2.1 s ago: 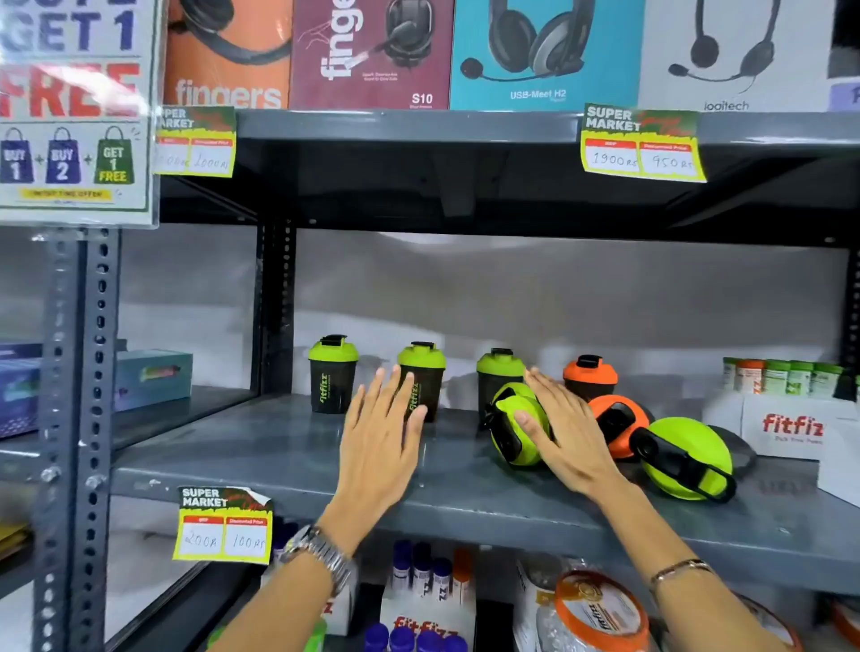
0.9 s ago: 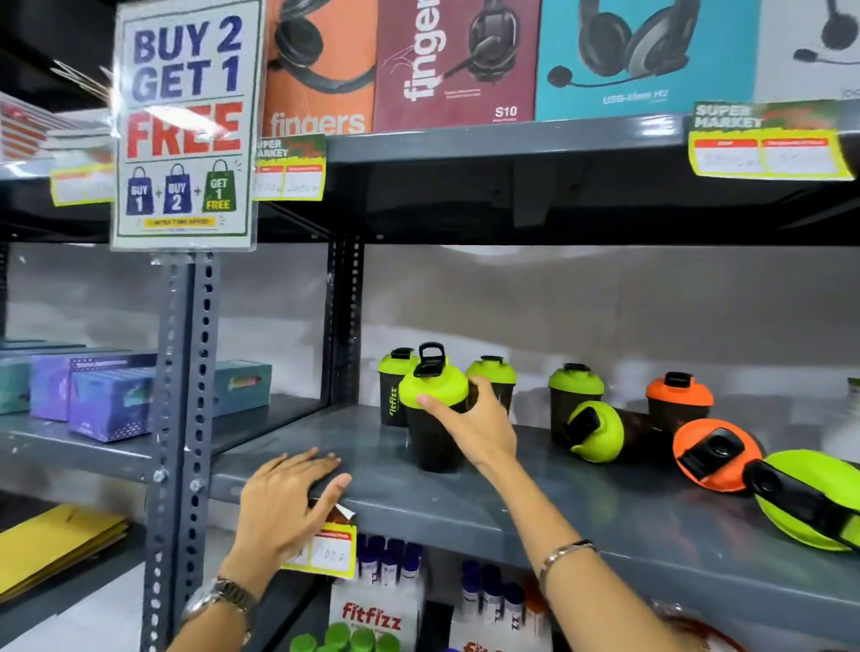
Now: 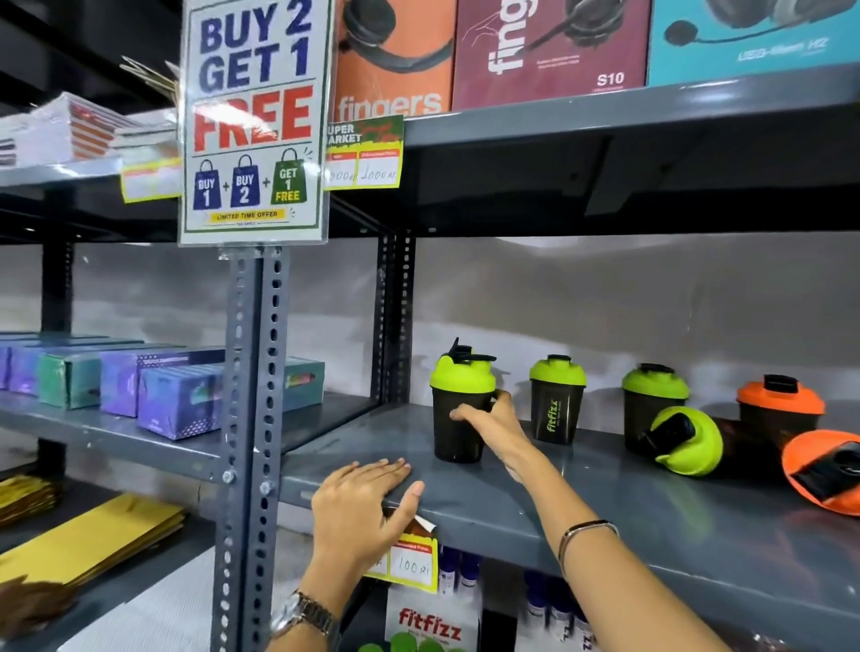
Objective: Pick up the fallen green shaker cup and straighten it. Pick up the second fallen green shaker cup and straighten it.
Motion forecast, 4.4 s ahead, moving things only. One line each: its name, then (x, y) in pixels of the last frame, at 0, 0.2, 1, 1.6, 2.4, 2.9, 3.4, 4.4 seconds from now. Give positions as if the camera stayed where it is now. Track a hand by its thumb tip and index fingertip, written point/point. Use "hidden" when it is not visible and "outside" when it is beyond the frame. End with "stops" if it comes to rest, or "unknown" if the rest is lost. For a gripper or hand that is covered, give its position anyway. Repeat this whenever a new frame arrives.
black shaker cup with green lid: (703, 442) (703, 442) (703, 442) (703, 442) (710, 444) (605, 422) (584, 424) (573, 424)
left hand: (415, 483)/(409, 483) (416, 485)/(409, 482) (415, 483)/(408, 481) (469, 484)/(459, 443) (620, 561)/(591, 527) (574, 525)/(553, 497) (562, 523)/(540, 510) (559, 523)/(539, 510)
right hand: (447, 414)/(482, 395) (441, 413)/(484, 397) (447, 429)/(479, 405) (552, 419)/(586, 380) (686, 478)/(681, 402) (581, 409)/(611, 376) (557, 416)/(617, 386) (552, 446)/(591, 420)

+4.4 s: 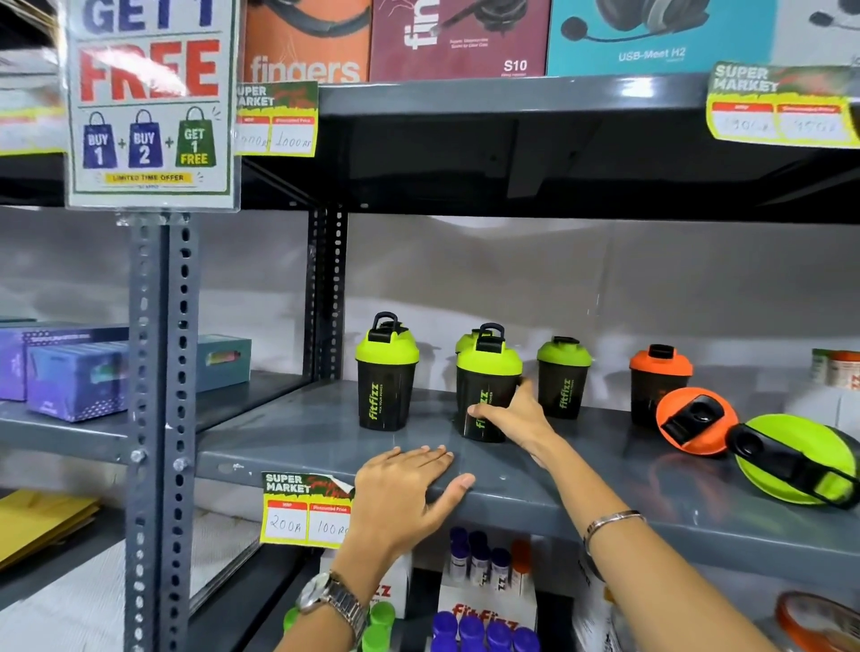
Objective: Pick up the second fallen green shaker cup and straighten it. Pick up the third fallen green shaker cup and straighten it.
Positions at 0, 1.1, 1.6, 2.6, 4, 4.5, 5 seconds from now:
black shaker cup with green lid: (795, 460) (794, 457) (784, 459) (610, 405) (592, 402) stops
left hand: (465, 475)/(452, 467) (622, 521)/(588, 496) (622, 521)/(591, 496) (573, 510)/(546, 487) (570, 507)/(544, 484) stops
right hand: (469, 411)/(506, 387) (765, 479)/(763, 413) (747, 458)/(751, 402) (641, 336)/(630, 355) (570, 415)/(594, 391) (577, 423)/(606, 395) (585, 431)/(619, 395)

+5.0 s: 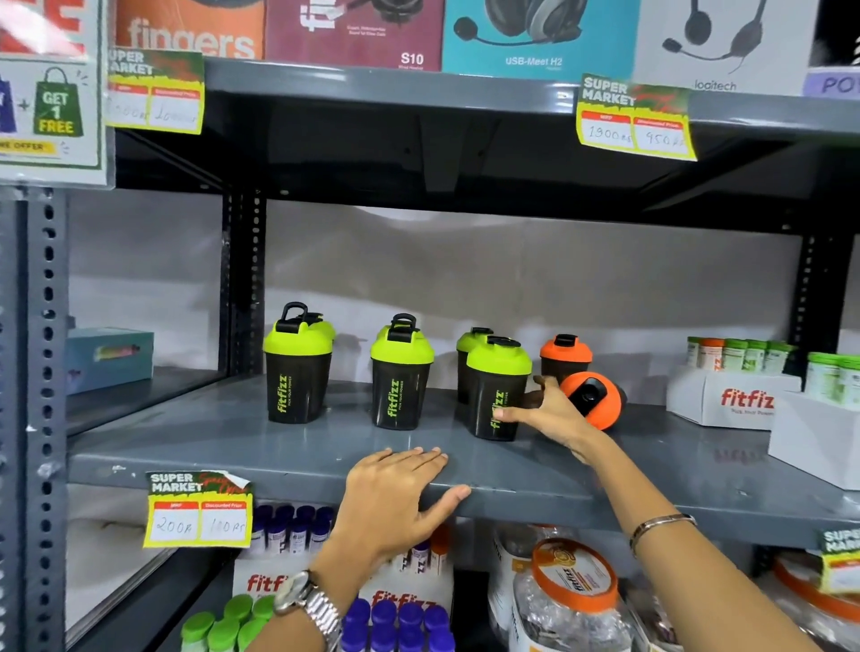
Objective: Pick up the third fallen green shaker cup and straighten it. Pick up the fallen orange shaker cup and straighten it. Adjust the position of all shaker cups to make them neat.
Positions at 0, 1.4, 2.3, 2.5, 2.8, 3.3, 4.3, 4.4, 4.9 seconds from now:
black shaker cup with orange lid: (591, 401) (612, 396) (604, 394) (602, 395) (600, 395) (603, 395) (593, 393) stops
left hand: (464, 488)/(445, 467) (547, 499)/(516, 477) (546, 499)/(514, 478) (544, 499)/(515, 476) (545, 500)/(515, 477) (546, 500)/(515, 478) (525, 421)/(468, 389) stops
right hand: (494, 415)/(528, 381) (627, 343)/(644, 374) (583, 393)/(633, 391) (578, 395)/(635, 388) (577, 411)/(626, 399) (571, 419)/(622, 400) (572, 428)/(610, 416) (572, 428)/(607, 416) (574, 430)/(598, 417)

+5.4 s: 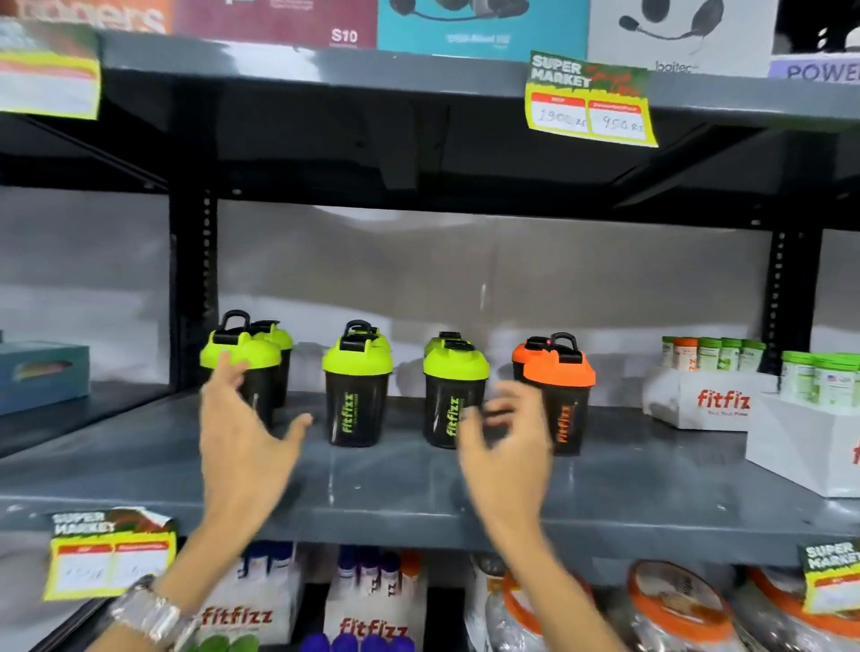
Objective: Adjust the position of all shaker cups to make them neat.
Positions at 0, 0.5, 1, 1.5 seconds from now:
left hand: (311, 425)/(226, 358) (277, 423)/(199, 392) (255, 418)/(195, 391) (257, 415)/(196, 391)
right hand: (465, 408)/(493, 381) (330, 427)/(398, 402) (324, 427)/(377, 405) (322, 425)/(376, 406)

